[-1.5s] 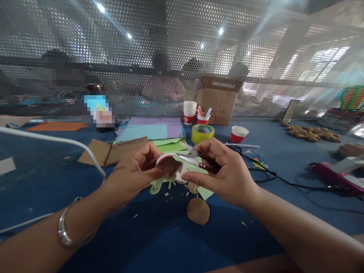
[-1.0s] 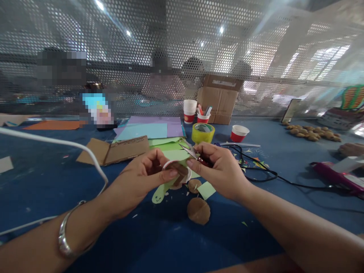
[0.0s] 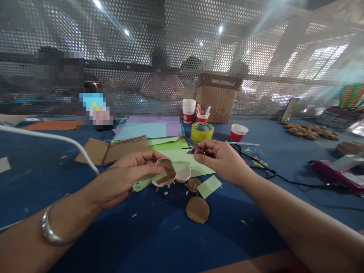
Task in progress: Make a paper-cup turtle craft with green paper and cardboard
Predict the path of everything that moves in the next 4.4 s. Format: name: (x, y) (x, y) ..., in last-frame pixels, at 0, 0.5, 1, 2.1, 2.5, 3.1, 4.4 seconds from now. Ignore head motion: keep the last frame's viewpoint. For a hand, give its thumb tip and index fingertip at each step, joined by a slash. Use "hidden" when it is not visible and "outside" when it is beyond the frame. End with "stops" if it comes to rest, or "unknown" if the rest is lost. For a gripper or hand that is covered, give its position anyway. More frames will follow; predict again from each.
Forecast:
green paper turtle body with cup base and cardboard disc: (163, 173) (164, 181) (170, 181) (157, 155) (153, 155) (149, 153) (155, 156)
dark thread snips: (201, 150) (196, 166) hidden (200, 168) (199, 158) (193, 162) (193, 163)
left hand: (169, 165)/(172, 163) (171, 177)/(170, 163) (176, 180)/(180, 167) (165, 154)/(160, 160) (162, 153)/(161, 155) (157, 151)/(159, 147) (162, 155)/(165, 152)
right hand: (194, 158)/(197, 159) (192, 167)/(197, 168) (185, 173)/(184, 178) (204, 170)/(204, 170) (201, 163)/(203, 164) (184, 168)/(189, 166) (184, 169)/(189, 170)

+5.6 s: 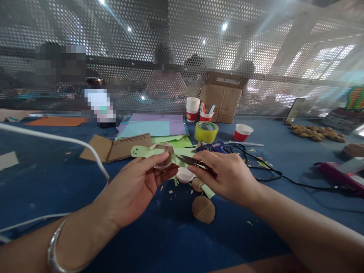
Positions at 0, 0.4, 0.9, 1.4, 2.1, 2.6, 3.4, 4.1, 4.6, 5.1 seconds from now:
green paper turtle body with cup base and cardboard disc: (162, 155) (161, 156) (161, 156) (160, 157) (165, 157) (160, 152) (175, 166) (167, 157) (163, 151) (162, 149)
dark thread snips: (198, 163) (197, 162) (195, 161) (193, 161) (196, 160) (205, 154) hidden hidden hidden hidden
white paper cup bottom shell: (185, 174) (185, 174) (185, 174) (185, 174) (185, 174) (185, 174) (185, 174) (185, 174) (187, 173) (178, 168)
left hand: (169, 154)/(171, 151) (167, 154)/(172, 148) (167, 153)/(173, 147) (167, 154)/(172, 149) (173, 152)/(177, 149) (172, 151)/(172, 151) (188, 169)/(184, 170) (181, 158)/(178, 157) (167, 145)/(164, 154) (164, 146)/(163, 153)
right hand: (192, 168)/(194, 165) (191, 168)/(194, 162) (191, 167)/(195, 160) (191, 167)/(193, 157) (193, 165)/(196, 159) (199, 159)/(203, 152) (188, 170)/(192, 174) (198, 175)/(199, 176) (189, 182)/(188, 166) (189, 178)/(182, 168)

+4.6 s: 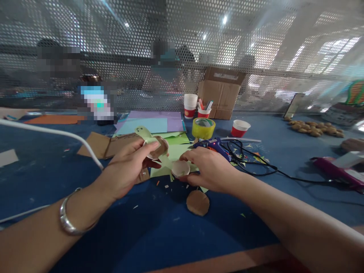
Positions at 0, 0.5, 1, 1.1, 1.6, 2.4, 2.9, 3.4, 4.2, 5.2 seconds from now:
green paper turtle body with cup base and cardboard disc: (156, 147) (156, 145) (158, 148) (157, 148) (154, 146) (151, 147) (155, 148) (163, 154) (164, 151) (166, 152)
white paper cup bottom shell: (180, 168) (172, 164) (174, 167) (173, 168) (167, 166) (164, 170) (171, 155) (169, 157) (169, 151) (167, 149)
left hand: (160, 141)/(158, 150) (158, 142)/(157, 149) (165, 148)/(167, 144) (164, 147)/(166, 140) (164, 144)/(165, 143) (160, 146)/(160, 143) (165, 149)/(162, 146) (173, 160)/(174, 155) (172, 158)/(174, 136) (172, 170)/(170, 142)
right hand: (183, 177)/(183, 162) (183, 174)/(177, 164) (180, 177)/(179, 170) (179, 176)/(180, 170) (168, 180)/(168, 158) (167, 180)/(163, 162) (182, 164)/(171, 147) (182, 165)/(170, 150) (179, 165)/(175, 143) (177, 167)/(173, 150)

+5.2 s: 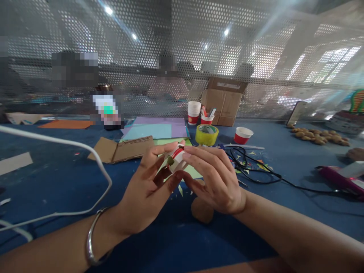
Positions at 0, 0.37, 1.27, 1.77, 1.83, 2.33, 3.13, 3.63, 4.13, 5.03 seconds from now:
green paper turtle body with cup base and cardboard disc: (175, 159) (175, 161) (167, 162) (169, 168) (172, 170) (173, 169) (176, 170) (180, 181) (178, 181) (183, 168)
white paper cup bottom shell: (180, 157) (179, 161) (169, 159) (171, 167) (173, 168) (176, 169) (179, 171) (181, 182) (179, 182) (184, 168)
left hand: (181, 176)/(180, 150) (183, 173)/(182, 150) (174, 153)/(175, 156) (186, 163)/(181, 162) (188, 166)/(183, 162) unknown
right hand: (185, 173)/(183, 157) (186, 174)/(180, 156) (189, 172)/(177, 164) (174, 184)/(177, 160) (173, 185)/(176, 160) (178, 183)/(173, 160) (182, 184)/(178, 158) (186, 163)/(187, 167) (184, 165)/(186, 169) (188, 158)/(187, 164)

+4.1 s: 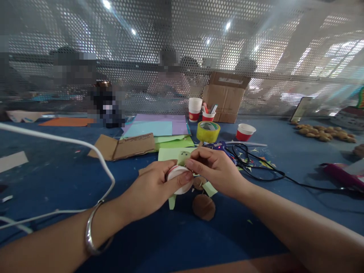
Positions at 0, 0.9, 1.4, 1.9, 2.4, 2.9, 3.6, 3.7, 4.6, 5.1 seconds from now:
green paper turtle body with cup base and cardboard disc: (179, 178) (183, 165) (182, 162) (174, 162) (178, 163) (178, 163) (184, 162) stops
white paper cup bottom shell: (180, 180) (184, 165) (183, 160) (179, 160) (183, 161) (183, 161) (186, 160) (187, 160) (190, 161) (187, 162)
left hand: (192, 173)/(178, 185) (188, 163)/(194, 163) (185, 156)/(189, 157) (186, 161)/(181, 156) (183, 161)/(182, 156) (187, 161)/(188, 155) (186, 165)/(190, 154) (187, 168)/(189, 153) (190, 168)/(196, 160) (190, 158)/(186, 169)
right hand: (185, 162)/(187, 167) (189, 155)/(188, 162) (188, 157)/(187, 158) (181, 173)/(180, 154) (183, 173)/(182, 155) (183, 171)/(182, 154) (187, 164)/(186, 153) (187, 163)/(186, 152) (194, 156)/(196, 159) (190, 156)/(192, 161)

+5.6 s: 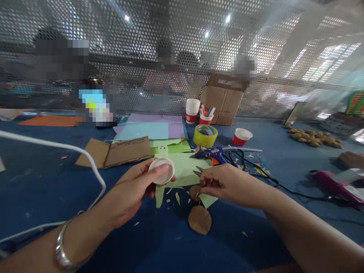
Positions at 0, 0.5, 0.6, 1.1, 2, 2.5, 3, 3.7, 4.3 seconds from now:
green paper turtle body with cup base and cardboard disc: (162, 174) (162, 178) (160, 176) (157, 169) (168, 182) (167, 172) (167, 172) (165, 172) (169, 164)
white paper cup bottom shell: (162, 171) (163, 177) (161, 176) (157, 169) (170, 179) (167, 176) (167, 176) (168, 170) (172, 164)
white marker with teal end: (212, 112) (212, 112) (212, 112) (210, 118) (202, 143) (192, 169) (219, 139) (211, 145) (198, 156)
left hand: (170, 164)/(173, 168) (175, 169)/(174, 180) (173, 167)/(173, 176) (159, 161)/(157, 160) (175, 191)/(170, 167) (183, 187)/(181, 195) (160, 178)/(161, 180) (163, 167)/(161, 173) (168, 162)/(161, 166)
right hand: (205, 189)/(205, 189) (210, 143)/(212, 148) (211, 133)/(212, 138) unknown

